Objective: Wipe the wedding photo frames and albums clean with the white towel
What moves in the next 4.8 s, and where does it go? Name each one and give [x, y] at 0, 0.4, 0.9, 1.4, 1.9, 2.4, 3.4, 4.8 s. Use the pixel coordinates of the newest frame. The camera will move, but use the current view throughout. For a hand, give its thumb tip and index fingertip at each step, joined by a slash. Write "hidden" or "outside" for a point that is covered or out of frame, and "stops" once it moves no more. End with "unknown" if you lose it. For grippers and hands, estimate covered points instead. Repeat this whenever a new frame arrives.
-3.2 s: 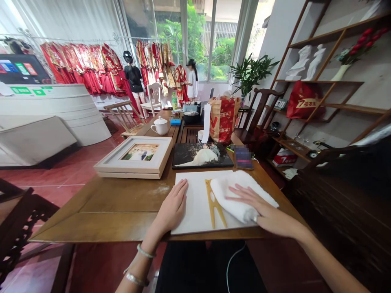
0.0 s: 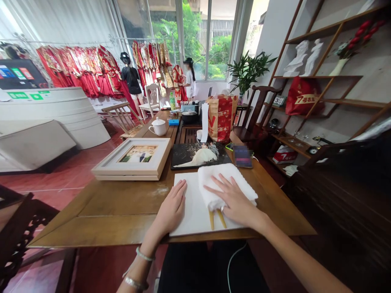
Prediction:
white folded towel: [225, 186] [244, 215] [218, 213] [244, 192] [218, 226] [216, 191] [187, 176] [224, 179]
left hand: [184, 196]/[190, 184] [184, 196]/[189, 184] [184, 196]/[189, 184] [184, 196]/[189, 184] [185, 197]/[190, 185] [184, 197]/[189, 184] [184, 196]/[190, 196] [183, 196]/[189, 185]
right hand: [230, 208]/[204, 188] [267, 246]/[222, 221] [225, 243]/[193, 214] [243, 212]/[222, 190] [229, 260]/[191, 229] [206, 212]/[194, 189] [183, 187]/[172, 178] [223, 198]/[204, 179]

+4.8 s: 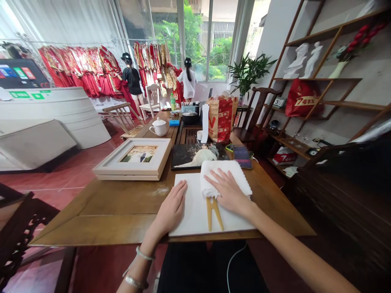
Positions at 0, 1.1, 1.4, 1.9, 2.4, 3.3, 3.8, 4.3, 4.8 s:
white folded towel: [224, 179] [221, 233] [256, 212] [264, 199] [260, 199] [245, 221] stops
white wedding photo plaque with gold stand: [211, 202] [211, 202] [211, 202] [211, 212] [177, 187] [262, 195] [254, 200] [258, 208] [217, 163]
dark wedding photo plaque: [201, 155] [201, 155] [201, 155] [201, 155] [201, 155] [201, 155] [201, 154] [198, 144] [168, 106]
left hand: [184, 196]/[190, 185] [185, 197]/[190, 185] [184, 197]/[191, 185] [206, 246]/[206, 212] [162, 226]/[159, 232] [190, 173]/[187, 169] [196, 161]/[178, 155] [185, 140]/[178, 138] [146, 120]/[134, 116]
right hand: [223, 198]/[205, 180] [241, 266]/[199, 240] [273, 243]/[239, 215] [271, 217]/[254, 195] [254, 217]/[244, 200] [299, 204]/[288, 195] [285, 206]/[278, 198] [288, 211]/[278, 199] [236, 164]/[230, 161]

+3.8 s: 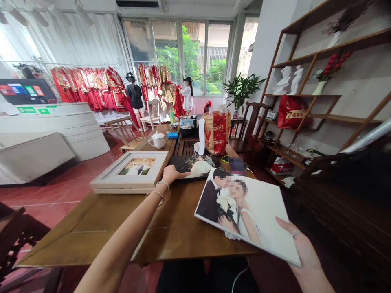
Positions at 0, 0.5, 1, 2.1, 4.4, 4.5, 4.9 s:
white folded towel: [233, 235] [233, 235] [233, 235] [233, 235] [239, 189] stops
white wedding photo plaque with gold stand: [244, 212] [247, 220] [210, 175] hidden [197, 170] stops
dark wedding photo plaque: [195, 167] [192, 157] [163, 127] [177, 192] [207, 217] stops
left hand: [190, 174]/[174, 168] [180, 154]/[173, 153] [143, 140]/[134, 136] [130, 209]/[128, 200] [179, 209]/[178, 194] [181, 212]/[182, 198] [179, 211]/[181, 200]
right hand: [272, 217]/[267, 210] [275, 222]/[267, 211] [228, 177]/[222, 174] unknown

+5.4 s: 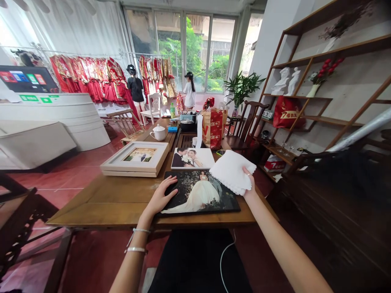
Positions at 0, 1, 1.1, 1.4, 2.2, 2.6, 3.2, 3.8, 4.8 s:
white folded towel: [232, 172] [241, 170] [241, 171] [244, 157] [226, 194] [222, 179] [220, 207] [201, 201] [204, 208]

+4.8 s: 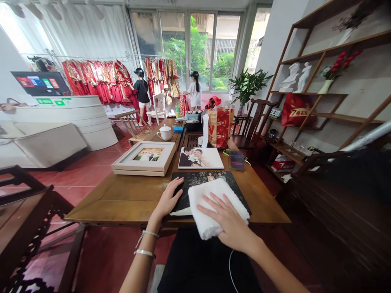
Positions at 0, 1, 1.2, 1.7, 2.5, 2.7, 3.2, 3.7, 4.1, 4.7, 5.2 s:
white folded towel: [216, 207] [233, 195] [221, 188] [213, 206] [199, 172] [222, 174] [208, 203] [227, 172] [234, 189] [227, 173] [236, 208]
right hand: [222, 228]/[198, 206] [234, 216]/[213, 194] [213, 202]/[204, 184] [214, 228]/[194, 205] [192, 179]/[190, 171] [214, 181]/[209, 170] [214, 228]/[191, 206] [225, 181]/[215, 170] [238, 210]/[218, 189] [225, 186]/[212, 172] [240, 235]/[213, 206]

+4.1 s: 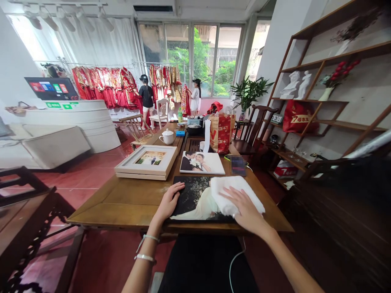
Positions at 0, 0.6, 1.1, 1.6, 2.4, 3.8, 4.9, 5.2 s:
white folded towel: [235, 195] [228, 179] [237, 214] [219, 177] [213, 179] [214, 214] [210, 190] [194, 205]
right hand: [239, 217]/[219, 195] [226, 192]/[213, 178] [241, 243]/[214, 212] [215, 190]/[205, 176] [208, 193]/[199, 178] [214, 239]/[194, 212] [202, 203]/[196, 188] [185, 226]/[178, 203]

